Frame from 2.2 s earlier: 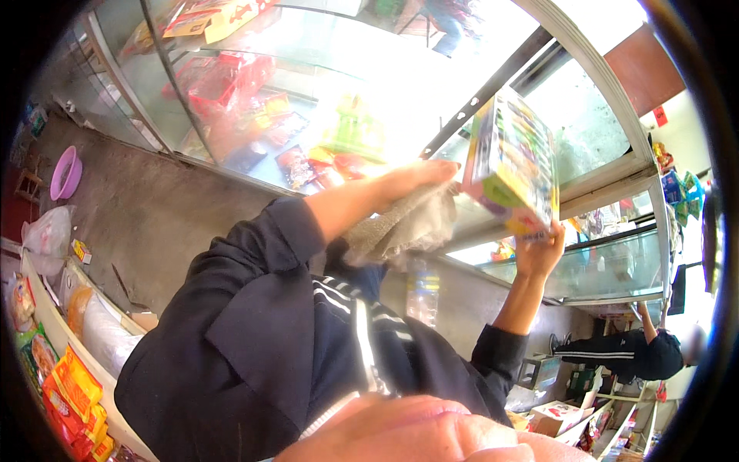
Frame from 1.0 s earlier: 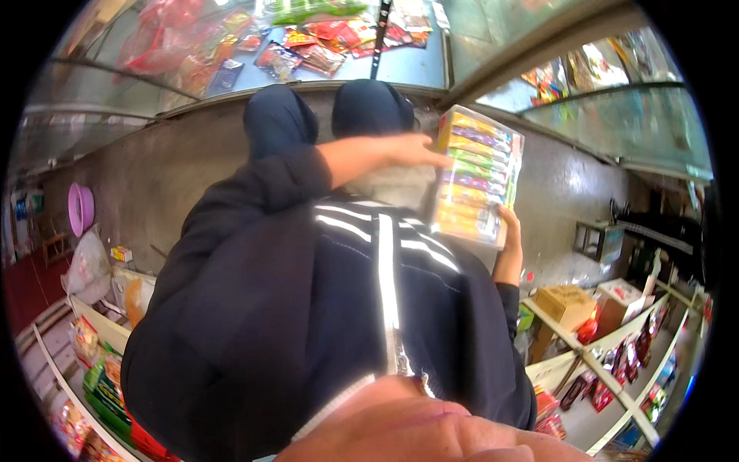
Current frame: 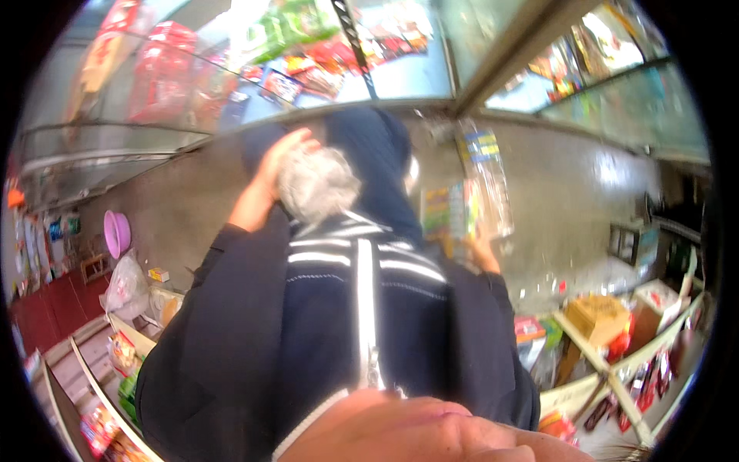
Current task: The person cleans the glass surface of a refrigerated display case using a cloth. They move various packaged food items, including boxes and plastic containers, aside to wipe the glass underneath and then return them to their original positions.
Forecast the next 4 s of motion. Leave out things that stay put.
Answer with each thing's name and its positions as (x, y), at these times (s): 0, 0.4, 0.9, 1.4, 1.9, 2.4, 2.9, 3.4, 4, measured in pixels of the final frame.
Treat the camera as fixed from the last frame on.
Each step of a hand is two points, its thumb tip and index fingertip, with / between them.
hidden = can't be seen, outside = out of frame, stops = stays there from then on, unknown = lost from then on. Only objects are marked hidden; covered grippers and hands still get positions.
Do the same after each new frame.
gray cleaning cloth: (315, 182) (312, 193) (313, 170) (342, 97) hidden outside outside outside outside
left hand: (294, 138)/(310, 133) (292, 151)/(304, 144) (292, 124)/(305, 115) (305, 67)/(313, 31) (108, 66)/(107, 55) (124, 55)/(113, 54) (173, 106)/(167, 99) (281, 145)/(282, 135) (280, 148)/(281, 143)
right hand: (463, 239)/(469, 221) (451, 238)/(456, 227) (461, 207)/(460, 204) (318, 122)/(336, 64) unknown

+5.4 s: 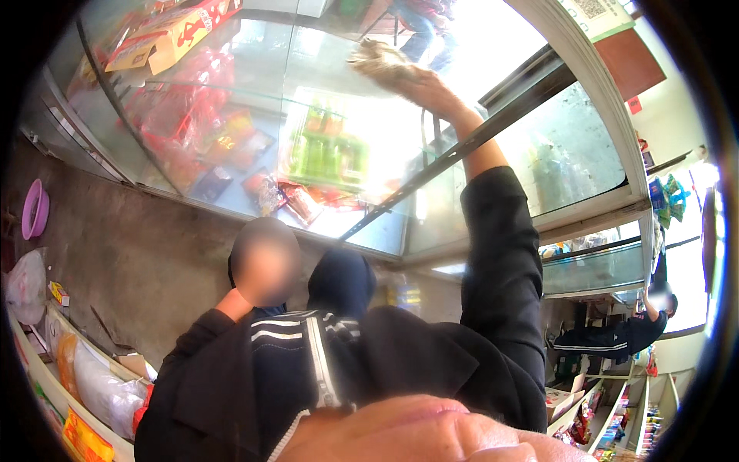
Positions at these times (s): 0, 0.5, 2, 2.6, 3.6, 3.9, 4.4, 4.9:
gray cleaning cloth: (379, 61) (396, 61) (384, 69) (436, 87) (477, 150) (493, 130) (475, 123) (410, 49)
left hand: (288, 268)/(289, 261) (289, 268)/(290, 251) (282, 270)/(283, 263) (281, 268)/(282, 260) (284, 267)/(284, 264) (282, 261)/(282, 249) (278, 252)/(279, 238) (280, 262)/(279, 260)
right hand: (398, 87)/(393, 73) (399, 79)/(409, 72) (391, 87)/(389, 78) (437, 100)/(442, 103) (476, 145)/(472, 143) (525, 120)/(510, 111) (509, 117)/(508, 102) (399, 60)/(411, 31)

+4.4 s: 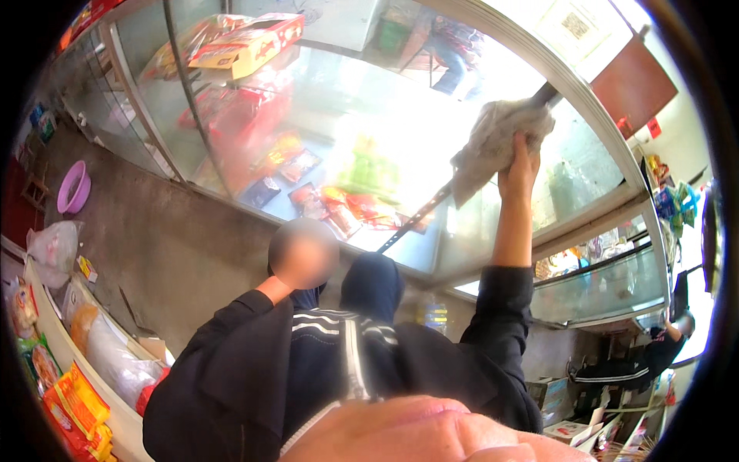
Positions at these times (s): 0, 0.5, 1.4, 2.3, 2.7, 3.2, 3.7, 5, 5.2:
gray cleaning cloth: (494, 139) (443, 79) (412, 139) (398, 150) (410, 148) (403, 150) (411, 155) (409, 140) (408, 139)
left hand: (321, 251)/(323, 238) (324, 254)/(323, 252) (314, 265)/(317, 258) (314, 262)/(317, 254) (315, 265)/(319, 256) (314, 265)/(317, 256) (311, 263)/(314, 261) (315, 263)/(318, 254) (315, 264)/(319, 257)
right hand: (520, 131)/(521, 121) (435, 87)/(443, 64) (399, 120)/(386, 110) (381, 116)/(366, 105) (390, 117)/(373, 103) (376, 117)/(361, 105) (389, 113)/(373, 103) (375, 103)/(388, 101) (374, 104)/(389, 101)

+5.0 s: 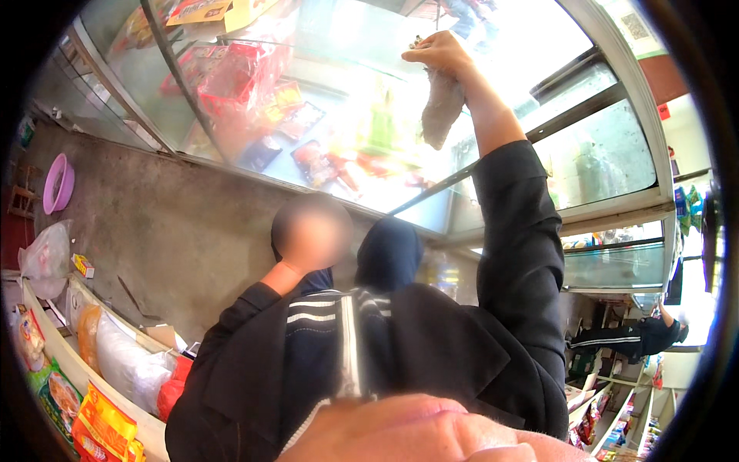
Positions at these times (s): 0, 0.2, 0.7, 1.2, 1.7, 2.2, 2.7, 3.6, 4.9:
gray cleaning cloth: (441, 102) (441, 101) (441, 103) (440, 103) (433, 107) (453, 120) (392, 49) (478, 98) (458, 138)
left hand: (334, 237)/(336, 226) (334, 239)/(337, 230) (334, 239)/(337, 230) (333, 238)/(335, 232) (336, 238)/(339, 235) (329, 241)/(331, 238) (334, 239)/(336, 236) (332, 239)/(334, 228) (326, 242)/(329, 239)
right hand: (404, 57)/(417, 55) (404, 59)/(418, 56) (403, 59)/(414, 53) (404, 59)/(414, 55) (405, 65)/(389, 53) (428, 71)/(415, 57) (353, 18)/(342, 12) (445, 39)/(443, 38) (445, 90)/(439, 88)

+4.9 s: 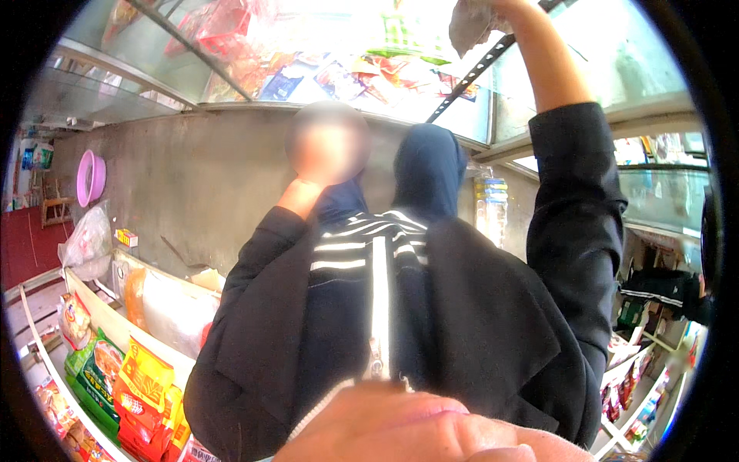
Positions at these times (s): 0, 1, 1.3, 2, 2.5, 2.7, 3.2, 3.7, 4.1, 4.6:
gray cleaning cloth: (471, 23) (497, 186) (491, 185) (478, 179) (474, 183) (472, 190) (494, 170) (510, 97) (504, 94) (499, 150)
clear plastic container of green snack packs: (406, 32) (406, 32) (409, 23) (407, 25) (423, 32) (418, 35) (426, 31) (436, 35) (464, 38) (520, 75)
left hand: (350, 147)/(353, 144) (384, 44)/(390, 60) (396, 35)/(401, 54) (392, 27)/(392, 42) (383, 27)/(388, 43) (383, 24)/(383, 40) (395, 23)/(403, 28) (403, 11)/(417, 22) (408, 11)/(423, 18) outside/(470, 7)
right hand: outside (519, 159)/(500, 151) (510, 159)/(492, 152) (493, 156)/(477, 150) (490, 160)/(473, 155) (490, 164)/(472, 160) (520, 142)/(497, 138) (523, 62)/(511, 71) (516, 65)/(504, 65) (524, 128)/(511, 116)

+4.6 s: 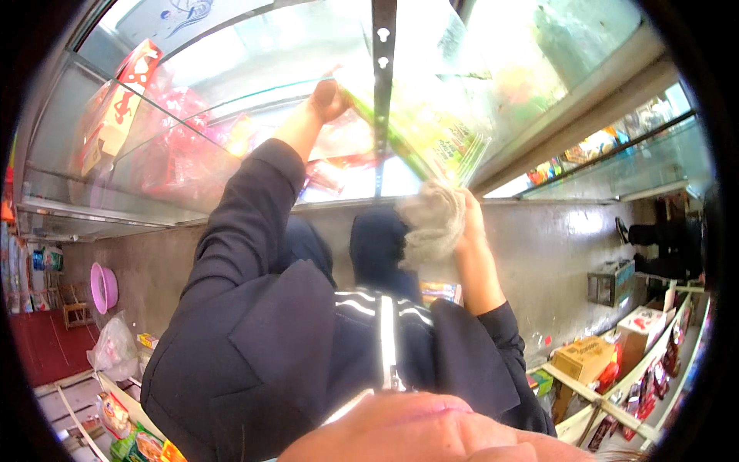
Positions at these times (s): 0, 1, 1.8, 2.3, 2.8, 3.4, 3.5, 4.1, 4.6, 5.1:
gray cleaning cloth: (432, 223) (399, 269) (474, 332) (474, 361) (437, 320) (529, 185) (526, 99) outside outside outside
clear plastic container of green snack packs: (425, 133) (452, 178) (473, 269) (491, 310) (477, 302) (462, 330) (462, 330) hidden hidden hidden
left hand: (342, 63)/(366, 63) (424, 189)/(424, 180) (441, 298)/(441, 295) (389, 277)/(395, 269) (365, 263)/(370, 256) (310, 120)/(310, 97) (320, 87)/(315, 61) (340, 96)/(321, 62) (324, 98)/(311, 63) (326, 85)/(322, 61)
right hand: (455, 186)/(437, 179) (423, 236)/(407, 234) (491, 307)/(480, 291) (495, 340)/(478, 333) (451, 331)/(446, 320) (591, 142)/(560, 134) (589, 51)/(555, 33) outside outside outside

